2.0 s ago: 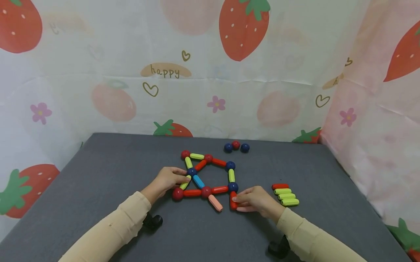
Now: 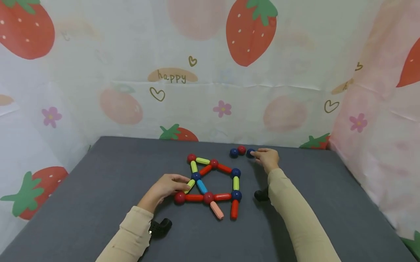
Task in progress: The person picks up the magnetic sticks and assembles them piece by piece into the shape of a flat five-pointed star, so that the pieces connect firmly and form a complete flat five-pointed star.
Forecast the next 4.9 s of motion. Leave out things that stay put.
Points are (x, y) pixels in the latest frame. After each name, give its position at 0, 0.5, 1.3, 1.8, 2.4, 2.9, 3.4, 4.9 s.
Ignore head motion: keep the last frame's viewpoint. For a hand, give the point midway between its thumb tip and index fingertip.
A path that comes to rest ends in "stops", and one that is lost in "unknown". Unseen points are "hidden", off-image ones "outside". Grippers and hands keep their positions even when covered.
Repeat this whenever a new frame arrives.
dark blue magnetic ball: (251, 153) (251, 153) (251, 159) (246, 168) (241, 187) (236, 199) (233, 212) (232, 223)
right hand: (249, 150) (248, 148) (246, 155) (242, 164) (237, 181) (232, 193) (229, 204) (227, 217)

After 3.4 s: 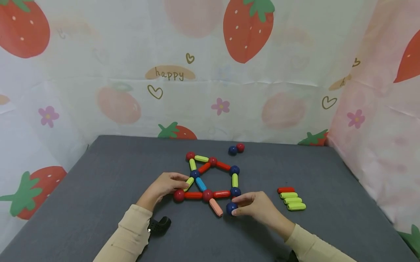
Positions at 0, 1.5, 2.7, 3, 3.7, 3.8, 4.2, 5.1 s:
dark blue magnetic ball: (232, 209) (231, 220) (232, 220) (233, 220) (234, 219) (234, 219) (234, 219) (227, 218)
left hand: (188, 178) (188, 179) (212, 201) stops
right hand: (228, 201) (226, 214) (230, 213) (231, 213) (232, 199) (231, 198) (228, 198) (227, 199)

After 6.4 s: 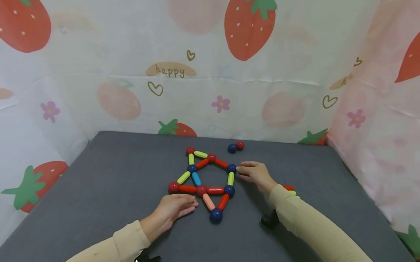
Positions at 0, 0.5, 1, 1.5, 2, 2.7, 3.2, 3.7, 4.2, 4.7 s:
magnetic stick-and-ball star frame: (209, 179) (209, 180) (210, 186) (211, 189) (212, 188) stops
red magnetic stick: (224, 202) (221, 206) (208, 215) (199, 218) (199, 217) (196, 213) stops
dark blue magnetic ball: (216, 215) (211, 218) (194, 225) (183, 223) (182, 220) (181, 216) stops
red magnetic stick: (287, 188) (287, 188) (287, 188) (287, 188) (287, 188) (284, 188) (284, 188) (280, 180) (252, 198) (231, 216)
left hand: (193, 192) (195, 191) (191, 191) (189, 190) (192, 189) (191, 185) stops
right hand: (234, 164) (230, 166) (234, 180) (236, 189) (260, 171) (280, 180) (277, 183) (273, 178) (248, 195) (230, 212)

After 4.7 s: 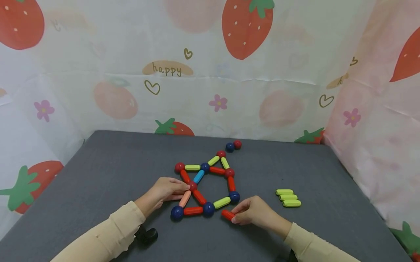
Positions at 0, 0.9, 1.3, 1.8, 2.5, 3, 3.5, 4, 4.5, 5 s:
dark blue magnetic ball: (177, 213) (177, 213) (177, 213) (177, 213) (177, 213) (177, 213) (177, 213) (177, 213) (177, 213) (170, 206)
red magnetic stick: (229, 215) (221, 218) (221, 218) (221, 218) (221, 218) (221, 218) (221, 218) (221, 218) (221, 218) (211, 221)
yellow-green magnetic stick: (284, 192) (284, 192) (284, 192) (284, 192) (283, 191) (275, 186) (252, 205) (241, 212) (239, 211) (231, 217)
right hand: (228, 211) (219, 214) (245, 189) (275, 179) (275, 186) (266, 183) (244, 199) (235, 205) (234, 193) (228, 196)

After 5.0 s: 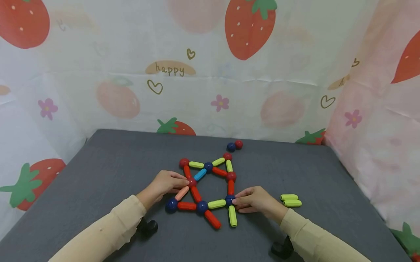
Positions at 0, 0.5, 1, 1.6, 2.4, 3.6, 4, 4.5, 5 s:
dark blue magnetic ball: (172, 205) (171, 198) (171, 196) stops
red magnetic ball: (238, 145) (238, 145) (238, 145) (238, 145) (238, 145) (238, 145) (239, 145) (241, 147) (247, 156)
left hand: (189, 178) (190, 175) (194, 192) (205, 210) (176, 176) (178, 185) stops
right hand: (229, 195) (227, 199) (226, 209) (221, 212) (232, 197) (242, 140) (235, 139) (236, 144) (242, 153)

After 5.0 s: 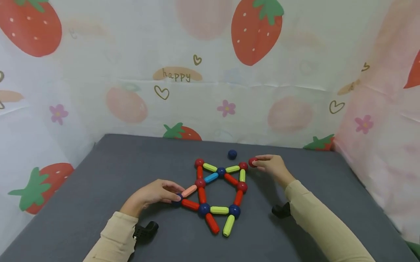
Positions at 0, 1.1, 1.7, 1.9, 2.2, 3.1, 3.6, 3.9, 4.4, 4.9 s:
red magnetic ball: (253, 162) (237, 210) (228, 235) (226, 241) (224, 244) (223, 241) stops
left hand: (183, 190) (183, 190) (184, 190) (184, 189) (184, 189) (188, 184) (205, 217) (210, 217) stops
right hand: (248, 158) (234, 202) (226, 225) (224, 231) (223, 234) (222, 230) (221, 228) (222, 227) (221, 226) (224, 224)

